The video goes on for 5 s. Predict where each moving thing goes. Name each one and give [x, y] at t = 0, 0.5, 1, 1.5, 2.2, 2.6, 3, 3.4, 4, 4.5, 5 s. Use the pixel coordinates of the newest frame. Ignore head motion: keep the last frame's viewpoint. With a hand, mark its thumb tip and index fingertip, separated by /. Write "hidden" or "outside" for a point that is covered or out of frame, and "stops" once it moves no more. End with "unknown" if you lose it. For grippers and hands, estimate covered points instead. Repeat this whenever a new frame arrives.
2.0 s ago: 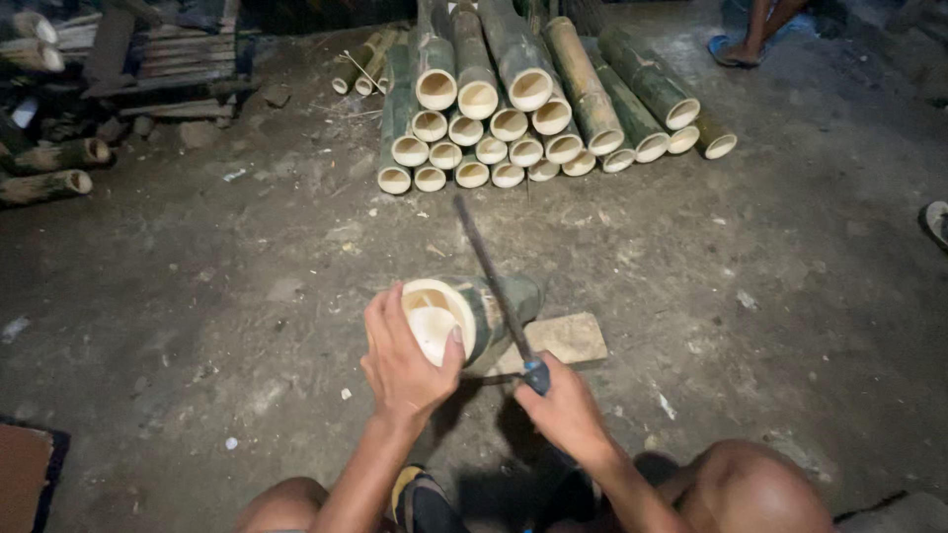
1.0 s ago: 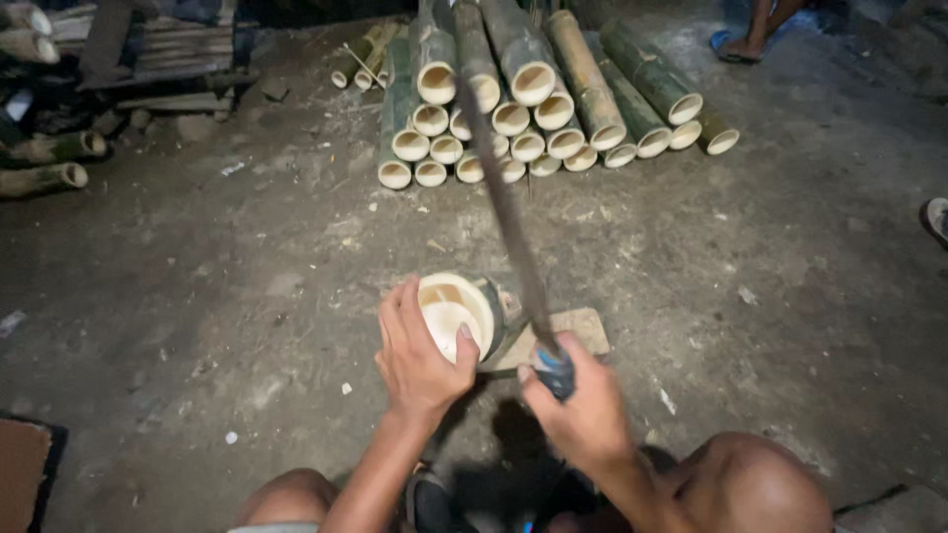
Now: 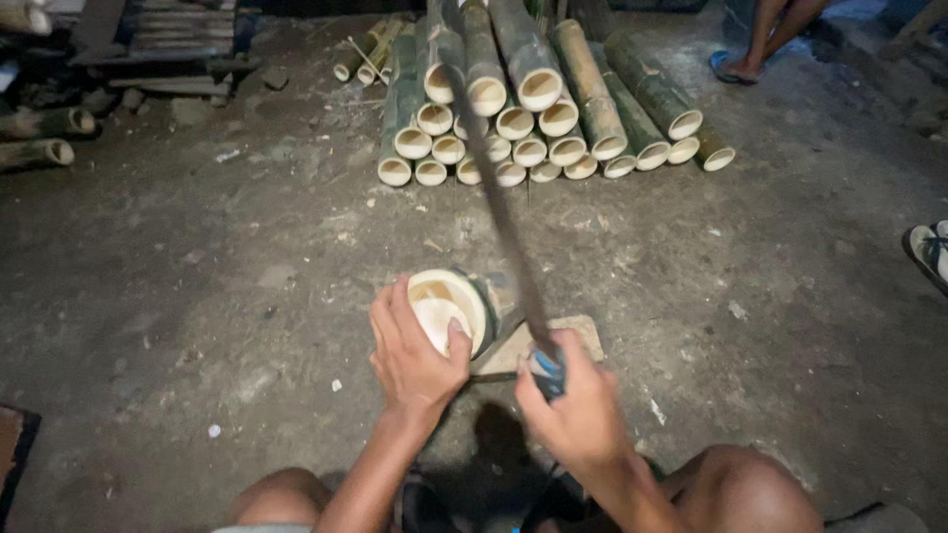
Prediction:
thick green bamboo tube: [461, 311] [456, 311] [453, 308] [449, 306] [432, 288] [442, 255] [436, 249] [436, 244] [429, 234] [426, 214] [388, 215]
machete with blue-black handle: [507, 237] [495, 230] [481, 229] [482, 259] [504, 301] [537, 293] [545, 295] [542, 295] [546, 303] [556, 322] [542, 325]
left hand: [455, 324]/[402, 274] [452, 322]/[399, 276] [449, 325]/[397, 277] [448, 321]/[395, 273] [398, 284]/[352, 251] [417, 251]/[363, 213] [415, 247]/[356, 208] [416, 226]/[347, 195] [434, 252]/[361, 239] [455, 218]/[382, 216] [422, 254]/[393, 230]
right hand: [525, 378]/[540, 353] [521, 373]/[533, 354] [518, 368]/[533, 353] [510, 359]/[524, 340] [504, 339]/[516, 323] [535, 347]/[553, 336] [546, 346]/[558, 335] [552, 339]/[562, 332] [547, 349]/[554, 356] [548, 389]/[553, 399] [545, 389]/[555, 392]

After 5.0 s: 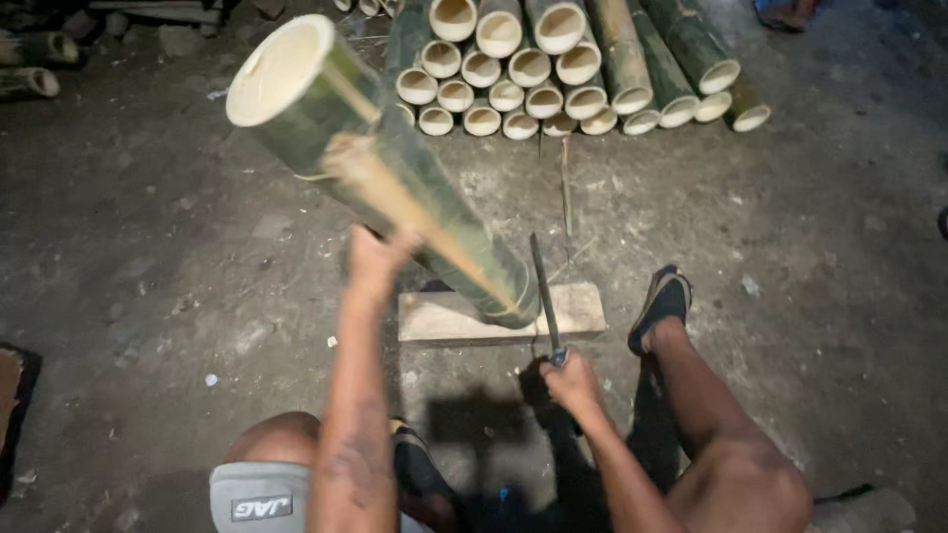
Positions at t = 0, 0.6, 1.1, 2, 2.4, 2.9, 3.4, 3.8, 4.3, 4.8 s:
thick green bamboo tube: [382, 178] [349, 199] [370, 187] [354, 182] [354, 169] [348, 171] [342, 169] [340, 175] [335, 169] [351, 169]
machete with blue-black handle: [547, 301] [528, 306] [524, 298] [516, 218] [537, 175] [523, 200] [519, 192] [528, 242] [520, 249] [507, 233]
left hand: [420, 224]/[389, 194] [396, 228]/[345, 205] [424, 236]/[371, 195] [419, 247]/[374, 204] [422, 244]/[380, 200] [415, 247]/[374, 204] [411, 248]/[378, 204] [397, 247]/[367, 197] [409, 240]/[374, 202] [426, 237]/[365, 200]
right hand: [545, 368]/[555, 371] [535, 373]/[549, 364] [536, 368]/[552, 352] [514, 313]/[529, 305] [527, 306]/[534, 303] [523, 311]/[533, 308] [522, 311]/[531, 305] [530, 323]/[541, 322] [525, 331]/[534, 330] [513, 313]/[522, 309]

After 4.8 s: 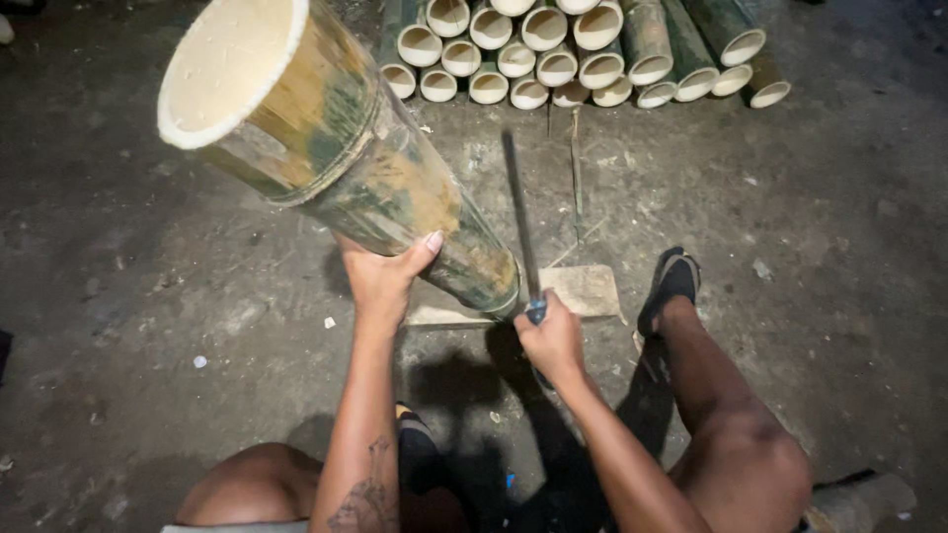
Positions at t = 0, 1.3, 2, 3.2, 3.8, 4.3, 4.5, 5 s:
thick green bamboo tube: [353, 155] [362, 156] [348, 169] [351, 169] [355, 175] [314, 189] [310, 181] [306, 190]
machete with blue-black handle: [523, 227] [537, 265] [512, 266] [523, 278] [526, 296] [501, 271] [451, 256] [489, 302]
left hand: [438, 236]/[369, 191] [441, 233]/[371, 185] [433, 231]/[344, 198] [431, 228]/[342, 205] [417, 244]/[332, 188] [382, 240]/[269, 216] [379, 231]/[269, 215] [372, 231]/[265, 216]
right hand: [527, 314]/[537, 309] [535, 332]/[545, 334] [521, 348]/[528, 340] [540, 359]/[551, 346] [529, 359]/[542, 355] [508, 356]/[516, 348] [502, 362]/[512, 350] [512, 355]/[520, 339]

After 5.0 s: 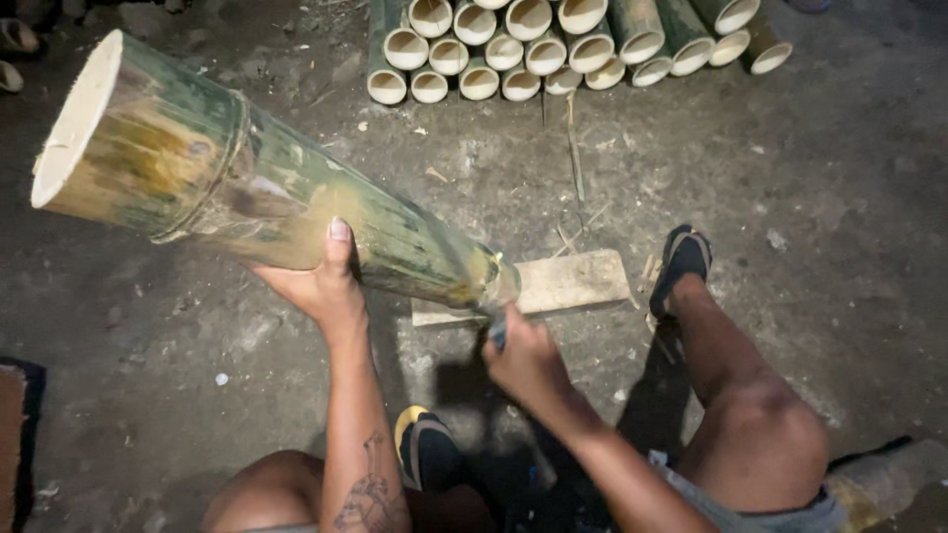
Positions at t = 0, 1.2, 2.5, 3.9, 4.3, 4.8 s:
machete with blue-black handle: [477, 289] [517, 319] [529, 298] [517, 317] [496, 274] [524, 284]
left hand: [338, 228]/[235, 223] [337, 209]/[233, 251] [336, 222]/[237, 242] [332, 231]/[236, 228] [333, 223]/[225, 239] [324, 221]/[233, 236]
right hand: [503, 339]/[511, 322] [518, 332]/[526, 336] [533, 354]/[539, 356] [516, 342]/[526, 322] [506, 337]/[518, 326] [526, 341]/[534, 335]

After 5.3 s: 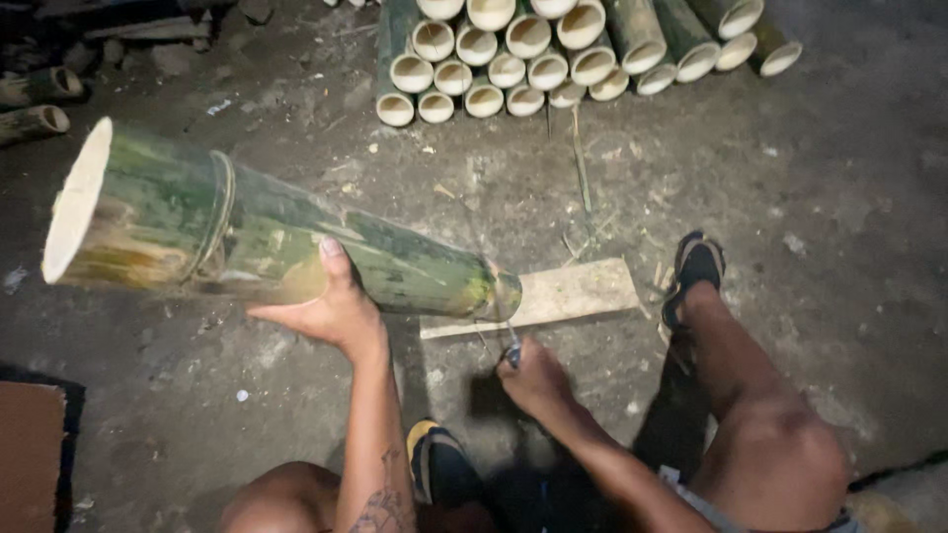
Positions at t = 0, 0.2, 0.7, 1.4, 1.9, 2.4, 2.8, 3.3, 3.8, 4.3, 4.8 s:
thick green bamboo tube: [270, 237] [270, 235] [257, 235] [300, 215] [300, 223] [283, 224] [284, 243] [263, 242] [267, 245] [268, 246] [287, 250]
machete with blue-black handle: [499, 308] [440, 285] [427, 285] [528, 315] [500, 288] [504, 313] [529, 316] [524, 317] [522, 347] [517, 352] [482, 317]
left hand: [328, 243]/[241, 301] [334, 243]/[252, 304] [335, 244]/[246, 300] [356, 254]/[265, 245] [362, 255]/[272, 240] [348, 249]/[253, 254] [336, 259]/[253, 258] [321, 241]/[239, 302] [334, 243]/[254, 312] [341, 240]/[253, 305] [348, 237]/[262, 283]
right hand: [506, 360]/[520, 349] [496, 382]/[510, 367] [484, 389]/[499, 358] [525, 363]/[533, 365] [512, 369]/[518, 373] [512, 360]/[520, 349] [522, 351]/[528, 342] [525, 349]/[538, 340] [525, 363]/[537, 351] [516, 370]/[530, 355] [507, 367]/[515, 355]

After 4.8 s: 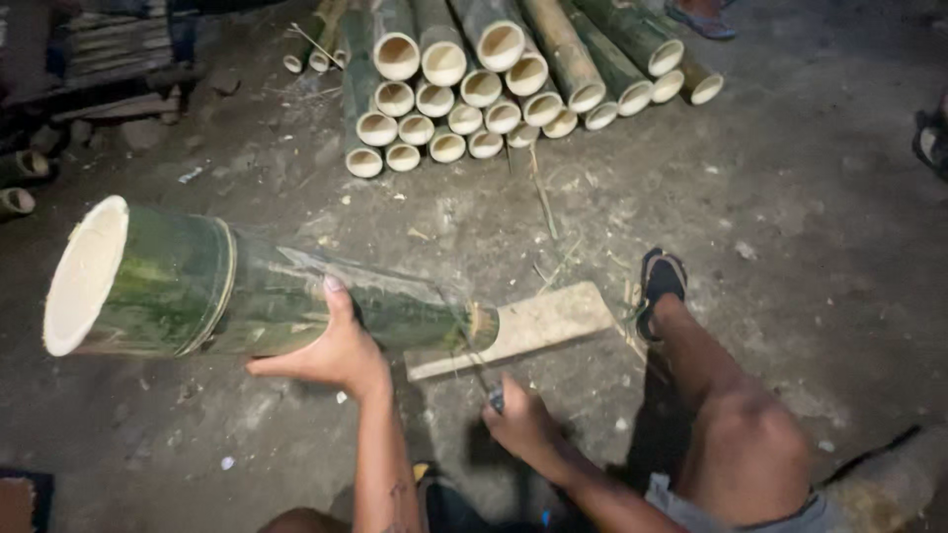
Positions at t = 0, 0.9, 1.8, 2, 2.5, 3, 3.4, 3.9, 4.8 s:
thick green bamboo tube: [270, 296] [278, 269] [247, 290] [253, 290] [247, 293] [247, 286] [268, 289] [279, 273] [254, 270]
machete with blue-black handle: [468, 343] [521, 336] [481, 314] [489, 365] [491, 353] [473, 354] [507, 332] [486, 377] [488, 386]
left hand: [330, 278]/[246, 331] [356, 312]/[261, 299] [303, 311]/[212, 328] [306, 305]/[215, 325] [302, 289]/[220, 367] [316, 279]/[220, 360] [319, 298]/[233, 320] [344, 285]/[247, 299] [344, 283]/[247, 303]
right hand: [497, 391]/[503, 377] [532, 398]/[541, 395] [498, 392]/[508, 372] [493, 390]/[501, 366] [496, 399]/[512, 383] [482, 399]/[494, 384] [516, 396]/[522, 401] [491, 407]/[497, 384] [490, 406]/[500, 383]

